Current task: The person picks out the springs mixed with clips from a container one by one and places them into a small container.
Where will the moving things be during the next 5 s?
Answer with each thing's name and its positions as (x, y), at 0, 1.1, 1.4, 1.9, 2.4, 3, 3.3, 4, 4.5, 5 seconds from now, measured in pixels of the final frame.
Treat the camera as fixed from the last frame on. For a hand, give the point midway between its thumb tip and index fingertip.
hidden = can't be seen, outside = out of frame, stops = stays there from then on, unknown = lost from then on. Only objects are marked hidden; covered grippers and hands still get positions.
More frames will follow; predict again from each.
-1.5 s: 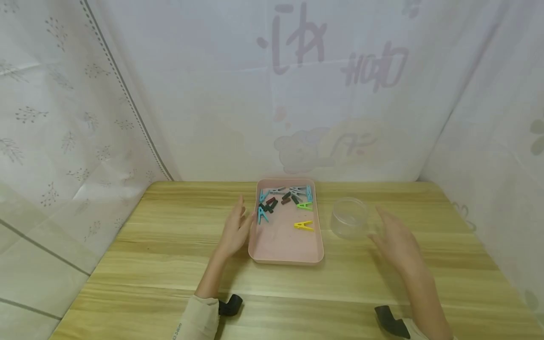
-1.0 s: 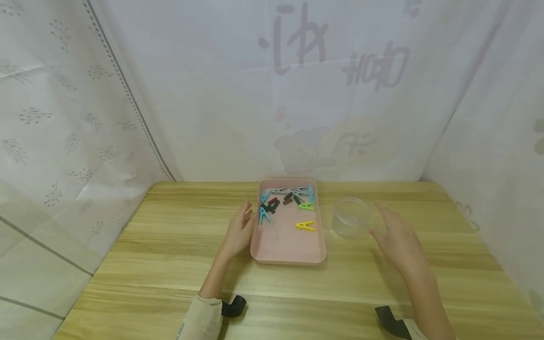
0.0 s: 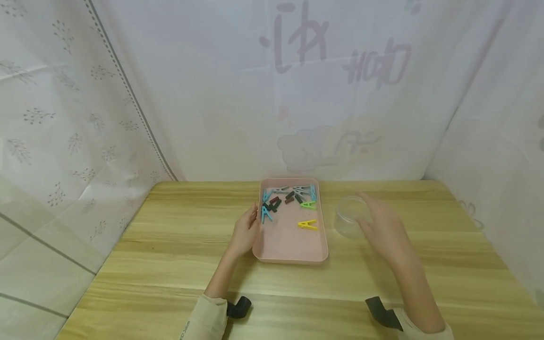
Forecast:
right hand: (367, 206) (340, 198) (335, 199) (327, 197) (320, 197) (315, 195) (315, 195) (313, 197) stops

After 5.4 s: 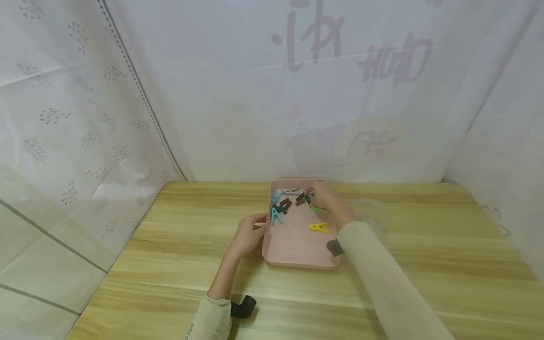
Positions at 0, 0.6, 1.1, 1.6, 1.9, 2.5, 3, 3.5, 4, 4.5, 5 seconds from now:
small black spring: (308, 199) (308, 200) (308, 199) (307, 197) (305, 195) (305, 191) (303, 187) stops
right hand: (318, 202) (318, 203) (316, 204) (318, 200) (317, 197) (316, 194) (313, 190) stops

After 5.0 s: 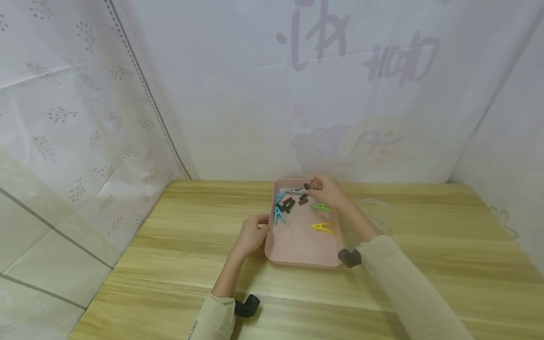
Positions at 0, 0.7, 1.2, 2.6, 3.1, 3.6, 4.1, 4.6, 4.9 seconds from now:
small black spring: (307, 186) (308, 186) (310, 187) (315, 191) (317, 191) (318, 191) (319, 192) (321, 195) (323, 195)
right hand: (316, 189) (317, 190) (319, 191) (325, 194) (325, 195) (328, 196) (328, 196) (331, 196) (333, 198)

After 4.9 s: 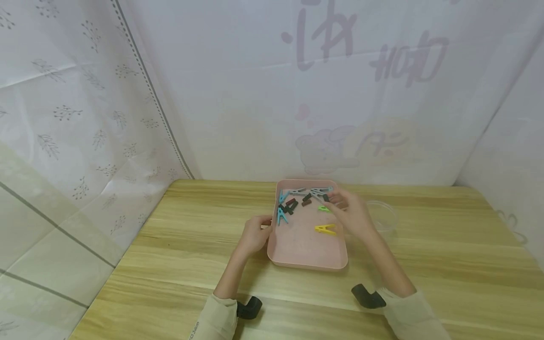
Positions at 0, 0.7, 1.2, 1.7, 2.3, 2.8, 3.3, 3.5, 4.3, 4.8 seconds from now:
small black spring: (326, 197) (331, 199) (337, 197) (342, 197) (346, 195) (353, 193) (360, 194) (364, 194) (377, 197) (386, 198)
right hand: (336, 200) (342, 201) (348, 199) (351, 198) (357, 197) (363, 196) (371, 196) (374, 196) (388, 199) (396, 201)

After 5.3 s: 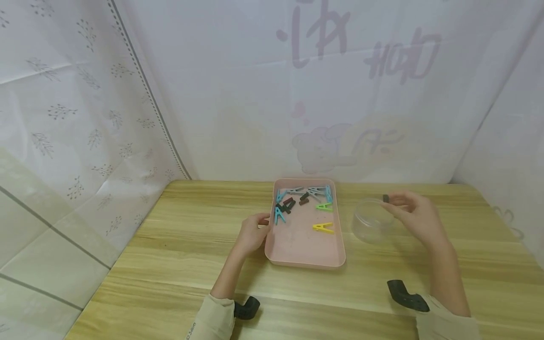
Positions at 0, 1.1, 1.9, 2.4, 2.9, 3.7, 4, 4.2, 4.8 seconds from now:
small black spring: (386, 198) (381, 208) (383, 234) stops
right hand: (395, 200) (392, 212) (393, 208) (393, 203) (388, 198) (370, 195) (364, 194) (360, 194) (349, 192)

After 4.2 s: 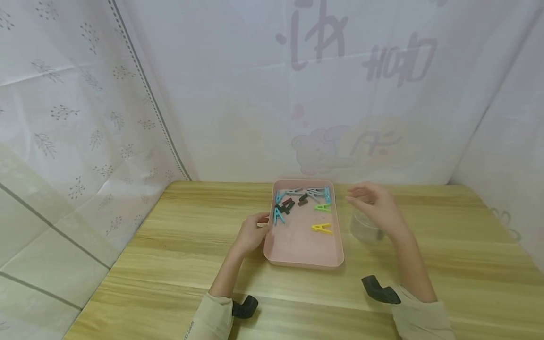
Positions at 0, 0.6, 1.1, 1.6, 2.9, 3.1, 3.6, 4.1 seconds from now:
right hand: (358, 194) (347, 193) (340, 195) (333, 196) (319, 195) (319, 195) (316, 200) (317, 203)

